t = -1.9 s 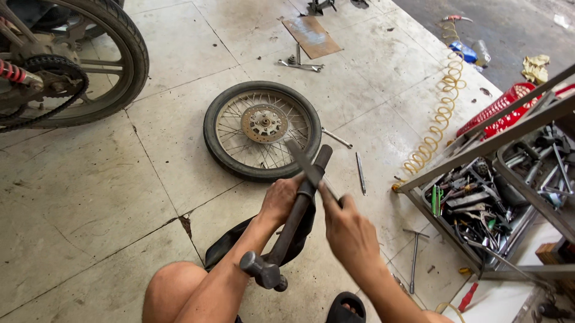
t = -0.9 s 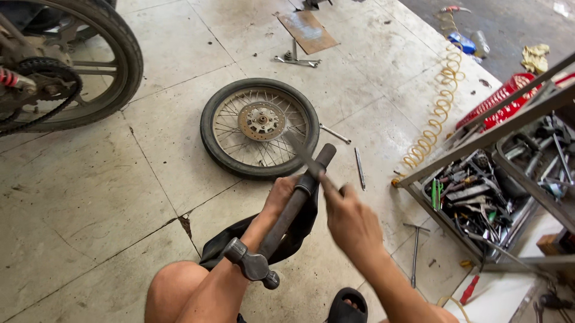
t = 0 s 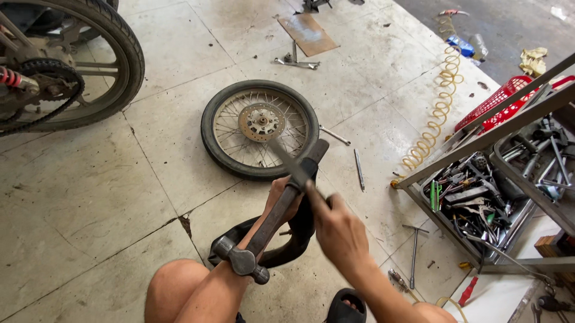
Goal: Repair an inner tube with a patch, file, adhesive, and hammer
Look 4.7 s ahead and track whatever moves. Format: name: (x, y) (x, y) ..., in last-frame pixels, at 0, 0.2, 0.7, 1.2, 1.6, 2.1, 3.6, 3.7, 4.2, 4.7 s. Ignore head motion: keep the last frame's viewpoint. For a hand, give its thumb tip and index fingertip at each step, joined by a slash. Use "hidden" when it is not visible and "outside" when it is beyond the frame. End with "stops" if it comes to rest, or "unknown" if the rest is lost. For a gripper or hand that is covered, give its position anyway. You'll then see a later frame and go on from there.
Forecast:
flat metal file: (296, 170) (294, 166) (305, 162) (290, 176) (295, 165) (300, 164) (298, 162) (300, 154) (288, 165) (292, 164)
left hand: (304, 187)/(295, 194) (302, 186)/(294, 191) (304, 190)/(307, 191) (298, 188)/(297, 192) (304, 181)/(296, 193) (301, 188)/(299, 189) (295, 188)/(300, 177) (299, 192)/(303, 177) (296, 184)/(296, 189) (296, 181)/(295, 183)
right hand: (316, 207)/(311, 177) (313, 210)/(310, 180) (326, 203)/(316, 175) (313, 221)/(300, 192) (313, 202)/(308, 174) (315, 205)/(313, 174) (314, 196)/(306, 175) (315, 193)/(309, 169) (306, 201)/(299, 178) (306, 202)/(299, 176)

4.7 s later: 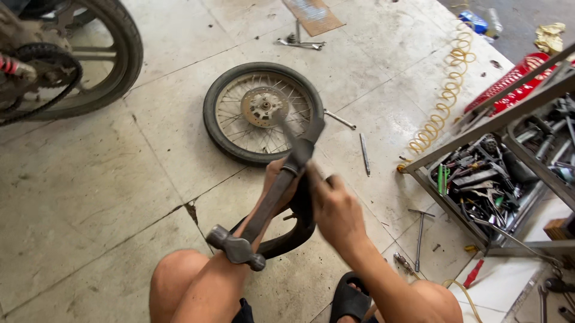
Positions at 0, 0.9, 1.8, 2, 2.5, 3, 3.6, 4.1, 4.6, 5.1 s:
ball-peen hammer: (275, 192) (273, 195) (288, 238) (293, 258) (318, 264) (284, 229) (311, 214) (302, 226) (294, 219) (288, 229)
black rubber inner tube: (287, 229) (289, 219) (281, 239) (280, 235) (287, 232) (287, 244) (297, 246) (283, 217) (279, 218) (270, 221)
flat metal file: (298, 151) (348, 147) (325, 273) (325, 273) (325, 273) (325, 273) (325, 273) (325, 273) (325, 273) (322, 257)
left hand: (301, 168)/(300, 170) (290, 173)/(299, 163) (312, 224)/(298, 221) (324, 240)/(320, 241) (324, 250)/(309, 254) (282, 192)/(276, 178) (329, 231)/(319, 202) (317, 233)/(307, 222) (310, 225)/(302, 217) (305, 237)/(299, 228)
right hand: (312, 190)/(305, 163) (351, 182)/(352, 160) (340, 208)/(323, 188) (336, 245)/(321, 212) (334, 254)/(329, 244) (333, 220)/(333, 207) (336, 216)/(345, 208) (331, 227)/(350, 226) (335, 238)/(337, 245) (315, 269)/(326, 267)

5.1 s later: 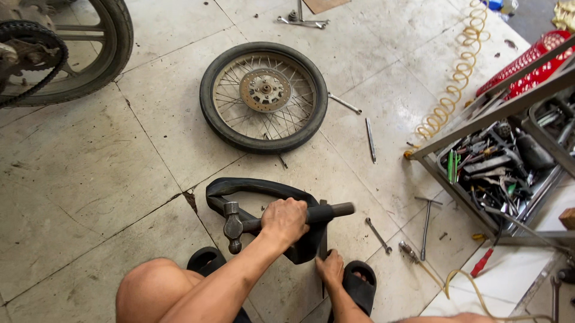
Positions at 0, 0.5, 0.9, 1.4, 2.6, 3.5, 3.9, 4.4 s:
ball-peen hammer: (287, 218) (285, 225) (294, 223) (298, 221) (296, 214) stops
black rubber inner tube: (268, 211) (285, 209) (292, 207) (293, 207) (285, 202) stops
flat metal file: (323, 247) (331, 203) (305, 208) (299, 200) (298, 198) (311, 216) (318, 210) (309, 205)
left hand: (304, 226)/(299, 217) (296, 225)/(291, 220) (298, 221)/(298, 223) (300, 218)/(301, 221) (301, 210)/(302, 209) (297, 210)/(301, 211) (306, 215)/(305, 214) (304, 214)/(304, 214)
right hand: (316, 257)/(328, 255) (326, 230)/(333, 222) (314, 247)/(315, 233) (314, 237)/(316, 224) (317, 224)/(321, 206) (315, 240)/(318, 222) (324, 228)/(327, 211) (321, 229)/(326, 210)

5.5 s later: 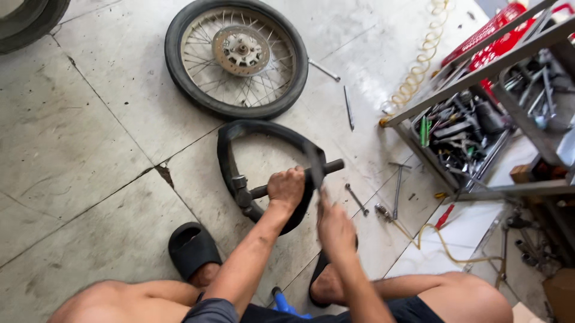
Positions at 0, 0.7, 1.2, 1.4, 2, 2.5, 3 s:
ball-peen hammer: (289, 181) (281, 185) (284, 190) (279, 185) (282, 192) (273, 194) (271, 188)
flat metal file: (317, 175) (304, 182) (303, 170) (297, 183) (320, 149) (331, 199) (315, 205)
left hand: (296, 175)/(297, 176) (286, 179)/(286, 179) (286, 185)/(286, 185) (280, 179)/(283, 181) (288, 192)/(286, 192) (280, 194)/(275, 192) (278, 189)/(273, 186)
right hand: (319, 204)/(320, 190) (307, 212)/(309, 195) (307, 195)/(309, 180) (301, 220)/(302, 201) (319, 173)/(321, 161) (321, 216)/(333, 206) (312, 196)/(314, 186)

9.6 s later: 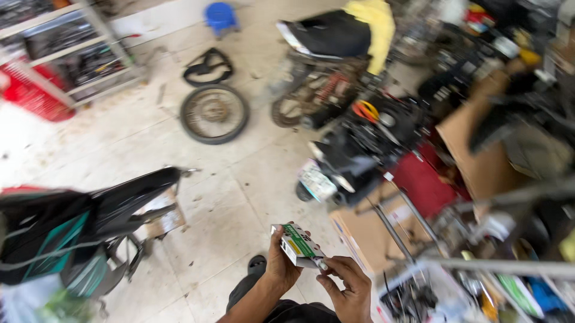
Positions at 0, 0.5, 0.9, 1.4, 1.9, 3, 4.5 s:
green and white patch box: (299, 246) (212, 155) (179, 103) (180, 40) outside outside (208, 30)
small adhesive tube: (322, 265) (240, 132) hidden hidden hidden hidden hidden
left hand: (282, 225)/(295, 225) (187, 146)/(212, 146) (163, 96)/(179, 103) (168, 28)/(176, 44) outside outside (210, 27)/(208, 37)
right hand: (319, 276)/(323, 262) (255, 121)/(251, 120) (196, 96)/(192, 91) (201, 43)/(192, 41) outside outside (203, 10)/(203, 11)

